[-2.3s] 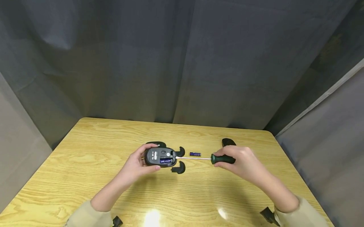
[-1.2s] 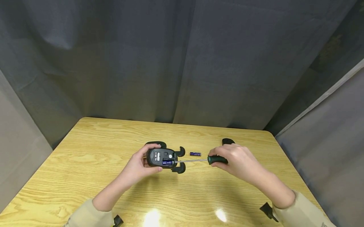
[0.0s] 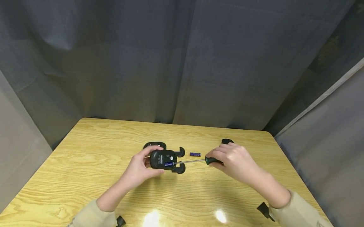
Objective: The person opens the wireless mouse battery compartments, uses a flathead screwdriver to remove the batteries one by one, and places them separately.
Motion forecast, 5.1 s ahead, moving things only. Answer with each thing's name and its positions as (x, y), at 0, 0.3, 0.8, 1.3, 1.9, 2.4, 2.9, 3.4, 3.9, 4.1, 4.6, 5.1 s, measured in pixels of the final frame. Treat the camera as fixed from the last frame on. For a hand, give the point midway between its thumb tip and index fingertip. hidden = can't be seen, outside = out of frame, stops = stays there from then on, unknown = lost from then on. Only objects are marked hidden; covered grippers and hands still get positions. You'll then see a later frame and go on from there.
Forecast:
green-handled flathead screwdriver: (205, 160) (208, 158) (208, 161) (202, 164) (205, 158) (211, 151) (216, 150) (221, 155) (224, 159) (224, 159) (224, 160) (227, 160)
right hand: (213, 160) (216, 160) (215, 162) (210, 164) (213, 160) (217, 154) (220, 152) (226, 156) (229, 159) (229, 159) (229, 157) (227, 154)

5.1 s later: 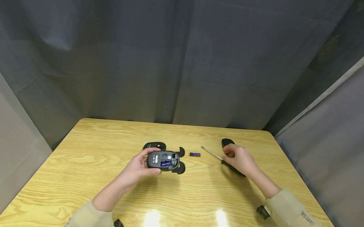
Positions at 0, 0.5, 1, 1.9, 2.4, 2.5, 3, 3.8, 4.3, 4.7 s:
black wireless mouse: (163, 160) (164, 160) (167, 161) (171, 161) (172, 161) (171, 162) (171, 161) (165, 158) (159, 159) (155, 160)
blue AA battery: (167, 163) (168, 163) (170, 163) (175, 164) (176, 164) (176, 164) (176, 165) (182, 160) (190, 158) (195, 161)
left hand: (166, 159) (168, 158) (169, 159) (173, 159) (175, 158) (175, 159) (175, 159) (168, 156) (162, 158) (159, 159)
right hand: (227, 154) (224, 148) (217, 147) (194, 156) (188, 162) (187, 163) (187, 164) (194, 159) (201, 159) (205, 161)

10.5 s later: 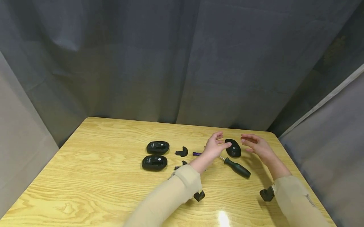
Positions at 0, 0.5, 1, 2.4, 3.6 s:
black wireless mouse: (233, 148) (233, 148) (233, 148) (232, 139) (231, 131)
left hand: (231, 136) (233, 143) (232, 146) (231, 141) (229, 134)
right hand: (245, 136) (245, 143) (244, 144) (243, 137) (241, 131)

